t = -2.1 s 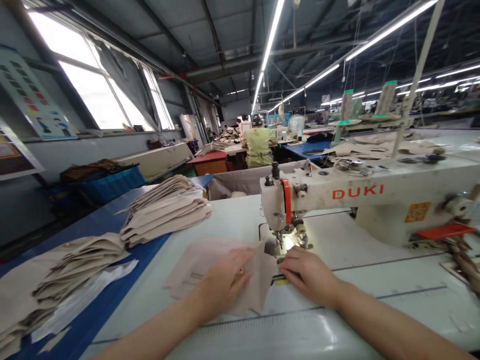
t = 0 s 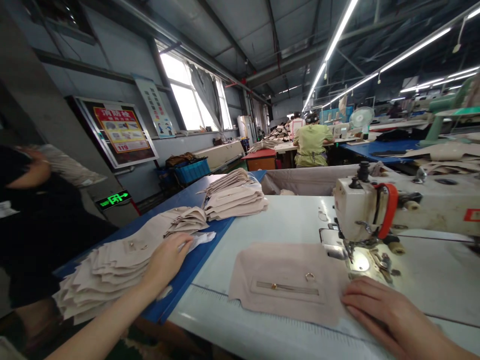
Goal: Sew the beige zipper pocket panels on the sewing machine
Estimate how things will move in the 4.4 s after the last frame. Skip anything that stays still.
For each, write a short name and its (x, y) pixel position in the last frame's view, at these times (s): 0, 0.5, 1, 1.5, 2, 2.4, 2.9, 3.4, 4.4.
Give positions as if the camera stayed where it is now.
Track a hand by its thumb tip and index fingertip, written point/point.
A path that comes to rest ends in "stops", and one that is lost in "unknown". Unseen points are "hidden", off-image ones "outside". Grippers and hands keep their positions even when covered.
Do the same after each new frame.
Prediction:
small white fabric label: hidden (349, 282) (366, 276) (362, 278) (331, 273) (326, 265) (336, 266) (340, 266) (341, 266)
left hand: (194, 241)/(197, 244) (341, 280)/(338, 281) (360, 292)/(366, 283) (364, 291)/(367, 288) (323, 270)/(328, 276) (318, 262)/(323, 269) (329, 261)/(338, 271) stops
right hand: (353, 312)/(343, 313) (358, 283)/(359, 305) unknown

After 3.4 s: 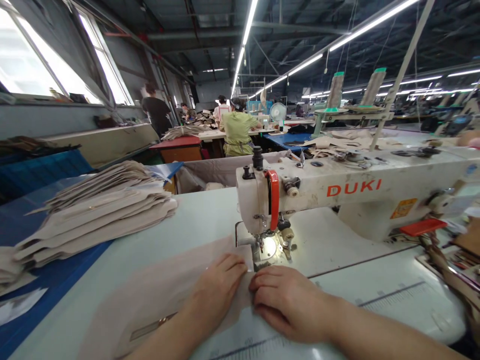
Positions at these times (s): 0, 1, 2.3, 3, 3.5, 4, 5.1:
beige zipper pocket panel: (167, 305) (167, 305) (172, 311) (191, 282) (192, 280) (191, 273) (143, 355)
small white fabric label: (249, 271) (250, 269) (216, 272) (227, 253) (227, 252) (226, 246) hidden
left hand: (237, 269)/(251, 275) (236, 268)/(250, 274) (246, 293)/(257, 272) (255, 269)/(265, 255) (255, 270)/(264, 255) (254, 260)/(261, 247) (79, 359)/(126, 315)
right hand: (258, 313)/(258, 318) (258, 313)/(258, 318) (261, 276)/(264, 284) (266, 258)/(268, 264) (267, 259)/(268, 265) (267, 260)/(269, 266) (267, 278)/(262, 290)

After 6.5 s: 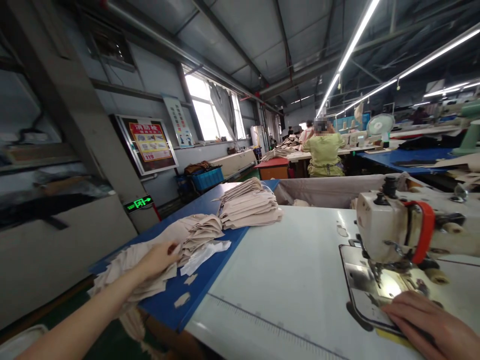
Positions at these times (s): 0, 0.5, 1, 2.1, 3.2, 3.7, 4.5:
beige zipper pocket panel: (146, 255) (146, 240) (146, 225) (321, 296) (307, 294) stops
right hand: (390, 321)/(380, 314) (394, 320)/(382, 315) (390, 317)/(381, 317) (390, 301)/(387, 312) (382, 348)/(365, 334) stops

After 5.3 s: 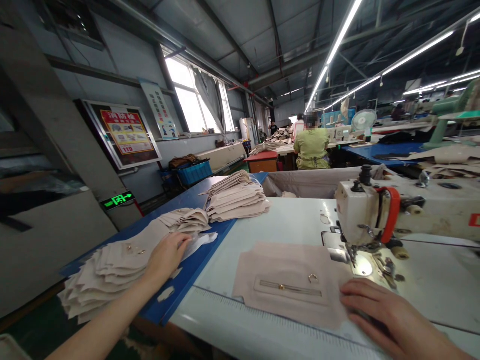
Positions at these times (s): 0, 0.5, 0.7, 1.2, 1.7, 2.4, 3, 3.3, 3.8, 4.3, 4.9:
beige zipper pocket panel: (289, 285) (289, 285) (289, 285) (289, 285) (289, 285) (289, 285) (287, 266) (286, 267) (291, 263) (296, 259) (296, 255)
small white fabric label: (192, 243) (223, 241) (296, 264) (335, 276) (341, 281) (346, 278) (344, 274) (307, 255) (311, 251) (316, 247) (317, 245)
left hand: (189, 241)/(191, 244) (218, 243)/(220, 245) (285, 267)/(292, 270) (326, 273)/(330, 284) (332, 277)/(332, 288) (337, 272)/(340, 283) (334, 271)/(341, 282) (336, 278)/(344, 278) (338, 276)/(348, 268) (346, 270)/(355, 264) (344, 269)/(355, 262)
right hand: (351, 318)/(339, 309) (352, 311)/(339, 310) (348, 309)/(335, 301) (358, 306)/(352, 313) (356, 299)/(348, 300) (355, 296)/(348, 298) (356, 287)/(351, 288) (354, 289)/(350, 288) (355, 277)/(356, 280) (359, 271)/(359, 275) (359, 270)/(360, 274)

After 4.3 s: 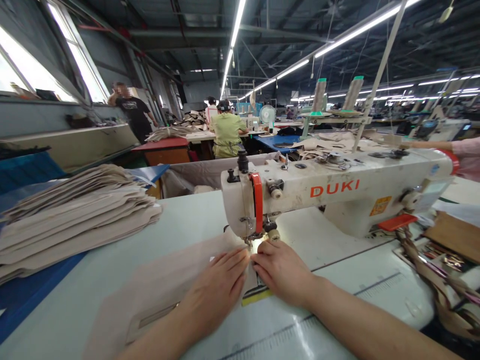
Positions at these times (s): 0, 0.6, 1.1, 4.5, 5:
beige zipper pocket panel: (169, 302) (172, 294) (171, 290) hidden hidden

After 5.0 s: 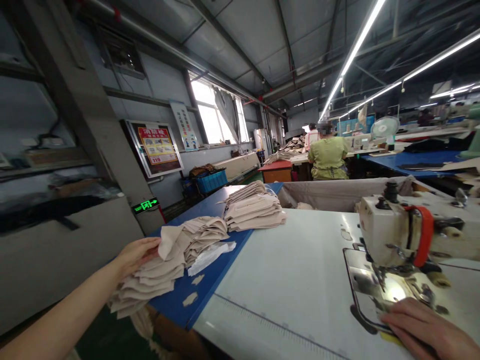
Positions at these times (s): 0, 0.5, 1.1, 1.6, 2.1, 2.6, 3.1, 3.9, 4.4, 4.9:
beige zipper pocket panel: (158, 229) (155, 209) (318, 288) (311, 290) stops
small white fabric label: hidden hidden hidden hidden hidden hidden (217, 250) (335, 288) (367, 298) (367, 295)

